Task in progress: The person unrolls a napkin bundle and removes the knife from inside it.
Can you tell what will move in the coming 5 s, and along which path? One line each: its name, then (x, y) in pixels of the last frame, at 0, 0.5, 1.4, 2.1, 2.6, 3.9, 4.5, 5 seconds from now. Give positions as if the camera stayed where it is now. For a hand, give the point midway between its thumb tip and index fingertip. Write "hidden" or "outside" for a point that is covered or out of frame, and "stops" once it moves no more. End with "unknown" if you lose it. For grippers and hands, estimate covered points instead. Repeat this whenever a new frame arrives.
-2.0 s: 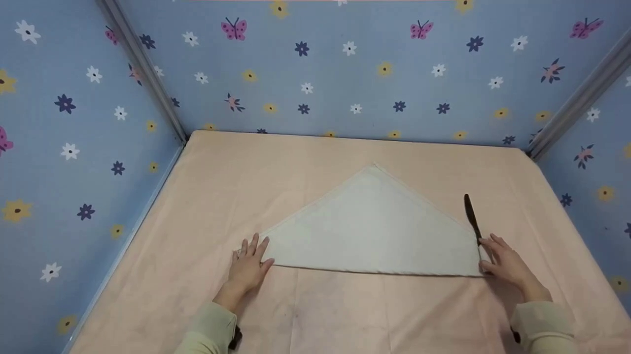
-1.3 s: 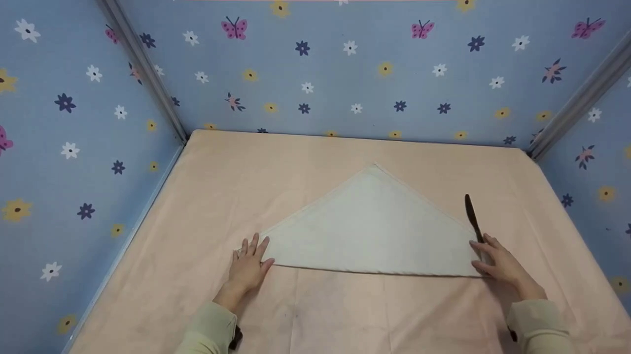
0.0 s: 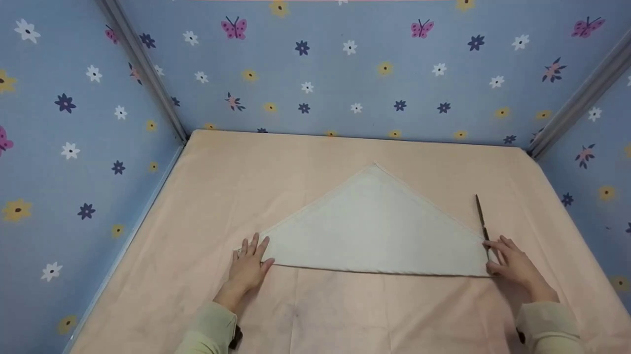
dark table knife: (485, 231) (489, 232) (489, 233) (492, 233) (495, 232) (503, 236) stops
right hand: (479, 248) (483, 248) (478, 251) (488, 251) (494, 250) (510, 251) (522, 254) (524, 255)

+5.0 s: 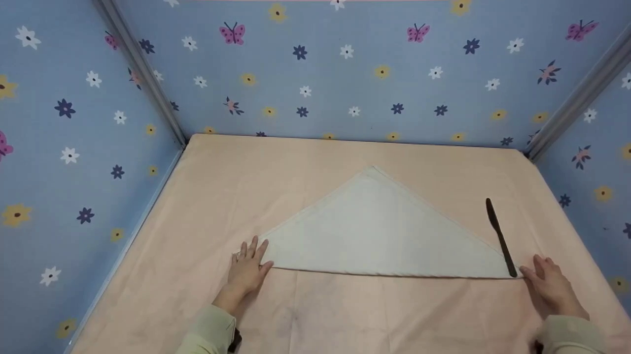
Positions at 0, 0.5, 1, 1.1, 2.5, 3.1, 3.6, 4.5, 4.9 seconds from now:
right hand: (522, 256) (521, 247) (520, 243) (520, 244) (501, 250) (497, 255) stops

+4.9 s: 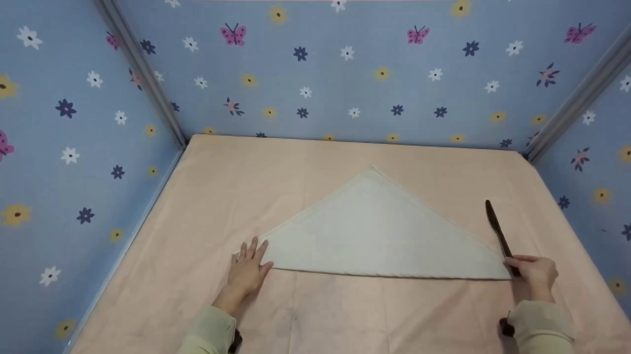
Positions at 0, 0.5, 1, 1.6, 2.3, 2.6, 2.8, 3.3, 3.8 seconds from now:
dark table knife: (502, 238) (497, 234) (493, 230) (474, 213) (457, 197) (452, 191) (449, 191) (446, 193) hidden

